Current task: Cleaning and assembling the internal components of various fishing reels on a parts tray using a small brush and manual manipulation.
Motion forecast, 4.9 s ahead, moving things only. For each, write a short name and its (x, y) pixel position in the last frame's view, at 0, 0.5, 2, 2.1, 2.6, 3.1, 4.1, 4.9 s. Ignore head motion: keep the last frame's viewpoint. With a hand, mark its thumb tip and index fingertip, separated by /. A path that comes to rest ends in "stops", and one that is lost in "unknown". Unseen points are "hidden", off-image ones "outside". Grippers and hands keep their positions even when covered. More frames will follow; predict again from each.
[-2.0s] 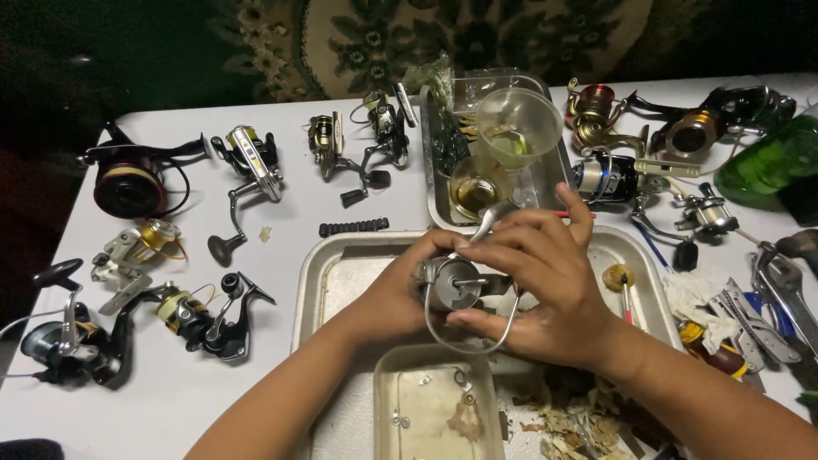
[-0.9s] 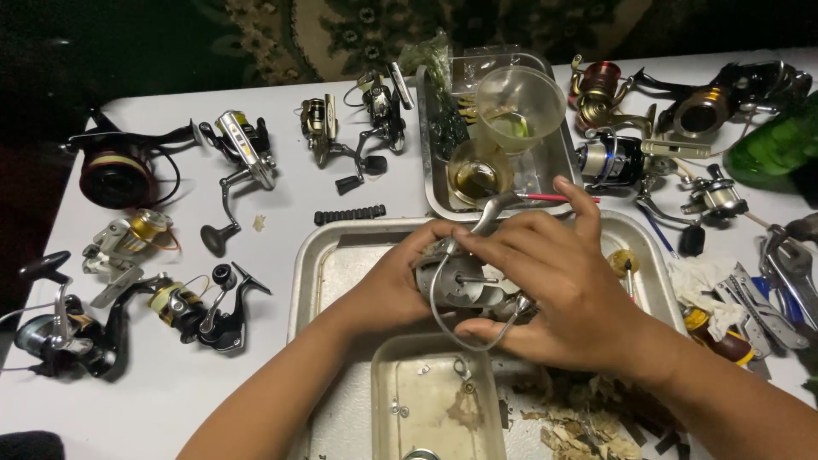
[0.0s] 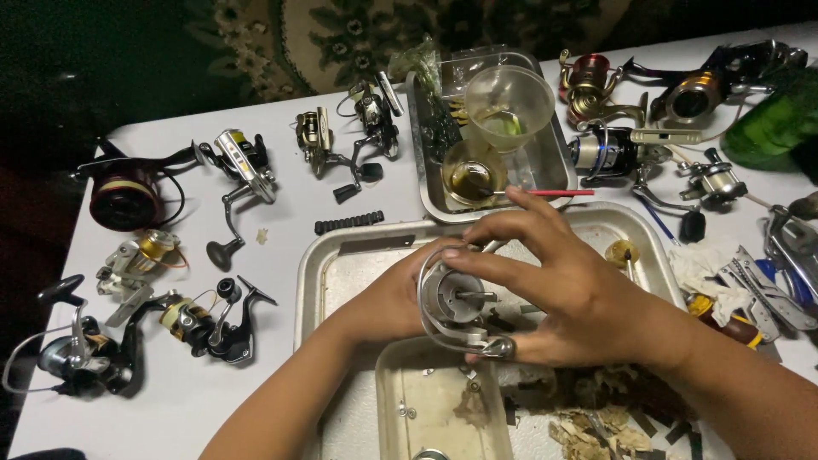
silver reel rotor with bail wire: (459, 295) (457, 295) (463, 299) (462, 298) (464, 299) (473, 279) (492, 232) (474, 271)
left hand: (466, 329)/(476, 247) (467, 323)/(476, 253) (472, 326)/(474, 262) (474, 324)/(474, 265) (476, 330)/(478, 264) (472, 311)/(474, 251) (477, 298)/(471, 244) (474, 333)/(478, 236)
right hand: (469, 358)/(452, 254) (462, 363)/(449, 259) (461, 347)/(462, 261) (463, 342)/(456, 265) (464, 323)/(461, 270) (471, 314)/(476, 243) (494, 255)/(513, 191) (485, 298)/(473, 236)

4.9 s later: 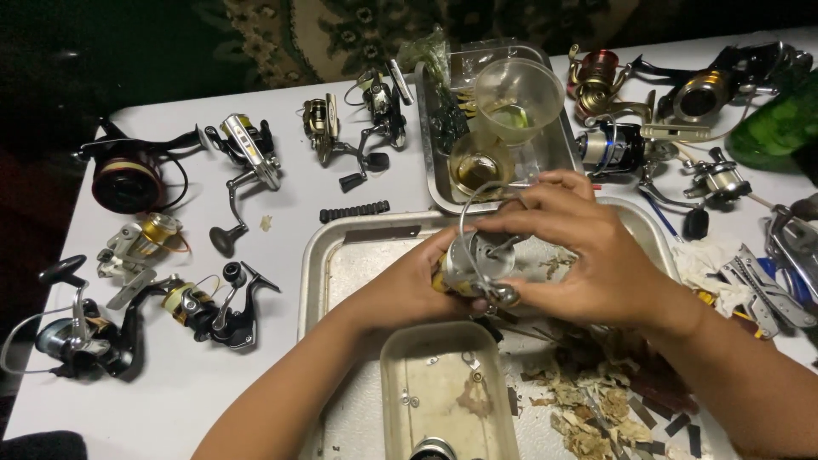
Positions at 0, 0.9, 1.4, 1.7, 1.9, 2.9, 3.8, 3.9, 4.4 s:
yellow and silver reel body with crank handle: (446, 271) hidden hidden hidden hidden (441, 248) (424, 257) (419, 248) (399, 251)
silver reel rotor with bail wire: (484, 259) (485, 308) (480, 294) (477, 281) (477, 280) (489, 223) (457, 233) (451, 224) (428, 222)
left hand: (482, 322)/(485, 227) (489, 326)/(505, 257) (488, 323)/(480, 259) (479, 332)/(473, 236) (484, 327)/(475, 246) (477, 277)/(474, 226) (466, 274)/(456, 230) (457, 264)/(445, 205) (434, 258)/(417, 188)
right hand: (494, 287)/(485, 225) (493, 339)/(473, 285) (490, 332)/(469, 266) (483, 317)/(472, 249) (478, 314)/(473, 248) (521, 258)/(526, 175) (474, 244)/(474, 215) (460, 241)/(464, 208) (454, 248)/(460, 185)

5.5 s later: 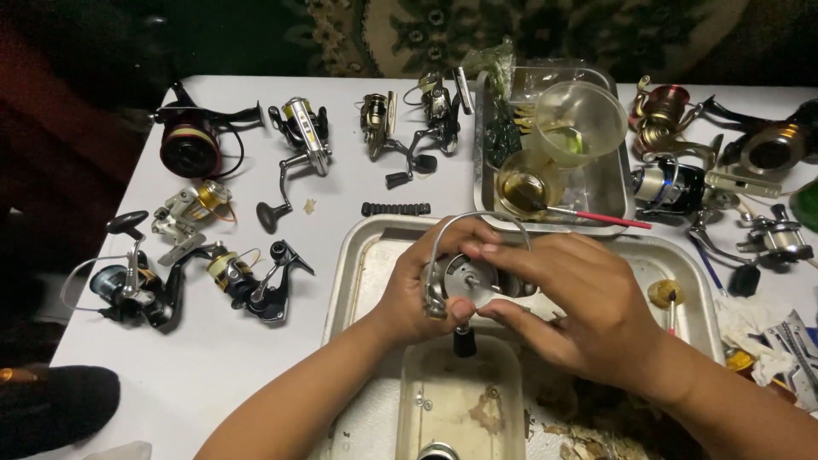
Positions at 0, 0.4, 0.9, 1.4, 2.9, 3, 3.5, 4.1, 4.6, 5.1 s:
yellow and silver reel body with crank handle: (437, 296) (446, 307) (443, 302) (453, 271) (466, 244) (467, 242) (472, 236) (470, 227) (479, 227) (484, 235)
silver reel rotor with bail wire: (469, 281) (478, 287) (481, 296) (481, 260) (502, 239) (502, 237) (528, 218) (538, 206) (550, 198) (541, 209)
left hand: (471, 303)/(482, 253) (470, 313)/(477, 250) (479, 323)/(474, 277) (475, 297)/(460, 214) (481, 247)/(484, 241) (475, 244)/(479, 244) (459, 233)/(477, 224) (463, 227)/(471, 218) (470, 257)/(477, 209) (488, 270)/(482, 213)
right hand: (481, 312)/(485, 255) (487, 319)/(487, 263) (493, 327)/(489, 260) (497, 296)/(498, 245) (515, 271)/(508, 199) (512, 270)/(510, 206) (528, 251)/(526, 207) (560, 225)/(542, 191) (567, 211)/(544, 178) (558, 217)/(514, 183)

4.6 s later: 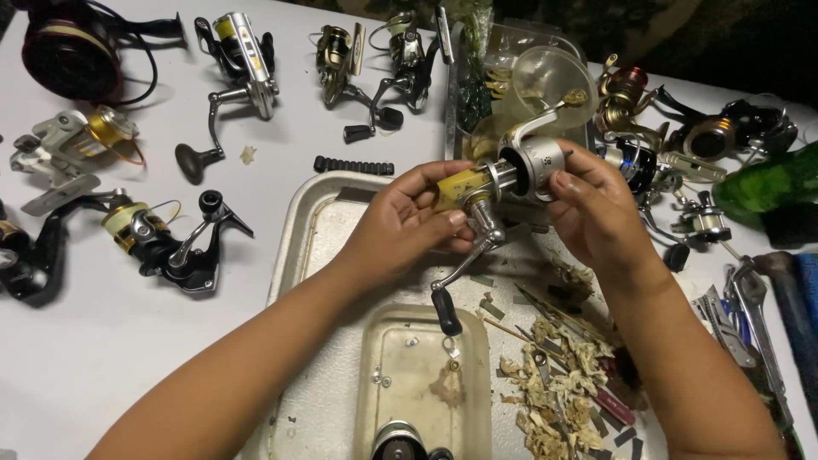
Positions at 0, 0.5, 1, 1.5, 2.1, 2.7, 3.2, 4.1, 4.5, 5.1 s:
yellow and silver reel body with crank handle: (468, 190) (479, 198) (479, 205) (463, 192) (460, 192) (447, 185) (392, 159) (398, 145) (403, 146) (442, 179)
silver reel rotor with bail wire: (536, 166) (542, 174) (543, 169) (561, 175) (556, 182) (622, 150) (614, 219) (456, 359) (491, 379) (634, 153)
left hand: (458, 223)/(464, 170) (484, 238)/(475, 174) (482, 245)/(477, 180) (459, 217)/(470, 170) (456, 214)/(468, 168) (446, 206)/(456, 164) (383, 181)/(394, 147) (387, 170)/(384, 129) (385, 170)/(388, 133) (427, 184)/(450, 160)
right hand: (555, 180)/(529, 145) (565, 182)/(510, 143) (564, 186)/(507, 155) (578, 203)/(547, 152) (570, 207)/(563, 139) (633, 186)/(652, 125) (634, 251)/(632, 164) (485, 388)/(429, 323) (516, 407)/(467, 323) (629, 194)/(647, 117)

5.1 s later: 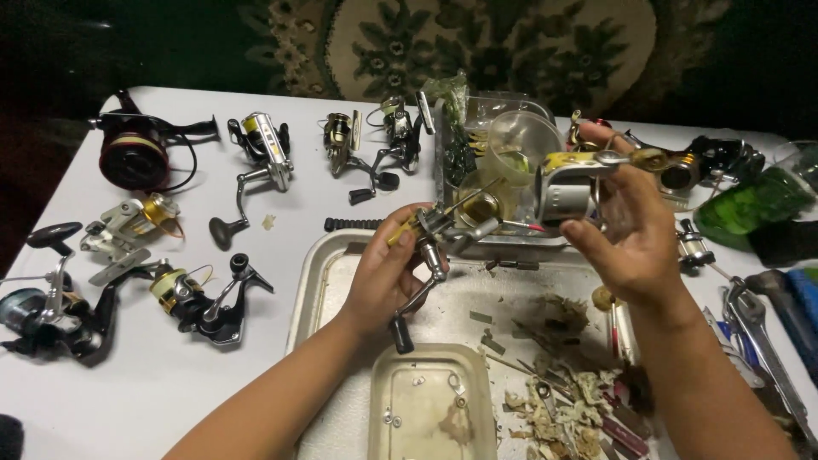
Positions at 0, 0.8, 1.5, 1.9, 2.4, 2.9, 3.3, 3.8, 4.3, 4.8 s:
yellow and silver reel body with crank handle: (424, 227) (438, 247) (442, 248) (441, 248) (437, 251) (434, 279) (432, 296) (431, 294) stops
silver reel rotor with bail wire: (569, 194) (538, 227) (535, 221) (532, 221) (511, 235) (486, 285) (488, 304) (480, 299) (476, 300) (470, 304)
left hand: (410, 233)/(431, 212) (437, 249)/(455, 229) (445, 259)/(459, 230) (447, 259)/(458, 227) (446, 262)/(458, 227) (433, 287)/(443, 257) (426, 326)/(439, 269) (430, 324)/(441, 267) (432, 325)/(440, 267) (455, 337)/(456, 273)
right hand: (569, 226)/(575, 165) (544, 250)/(528, 191) (550, 243)/(526, 187) (552, 238)/(518, 185) (521, 262)/(512, 218) (496, 320)/(510, 249) (487, 340)/(508, 259) (486, 334)/(499, 256) (484, 330)/(484, 259) (479, 335)/(477, 271)

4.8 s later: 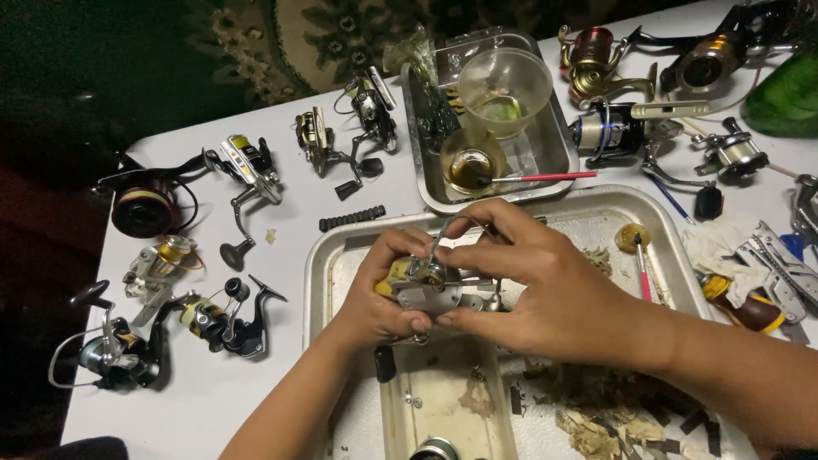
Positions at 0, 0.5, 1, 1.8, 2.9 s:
yellow and silver reel body with crank handle: (390, 286) (389, 287) (385, 283) (375, 325) (375, 321)
silver reel rotor with bail wire: (431, 290) (428, 292) (425, 291) (402, 310) (406, 319)
left hand: (423, 325)/(422, 256) (427, 319)/(421, 262) (415, 319)/(417, 259) (362, 325)/(410, 274) (362, 331)/(425, 276)
right hand: (447, 319)/(431, 254) (448, 326)/(431, 261) (432, 327)/(428, 257) (421, 396)/(415, 283) (429, 389)/(417, 295)

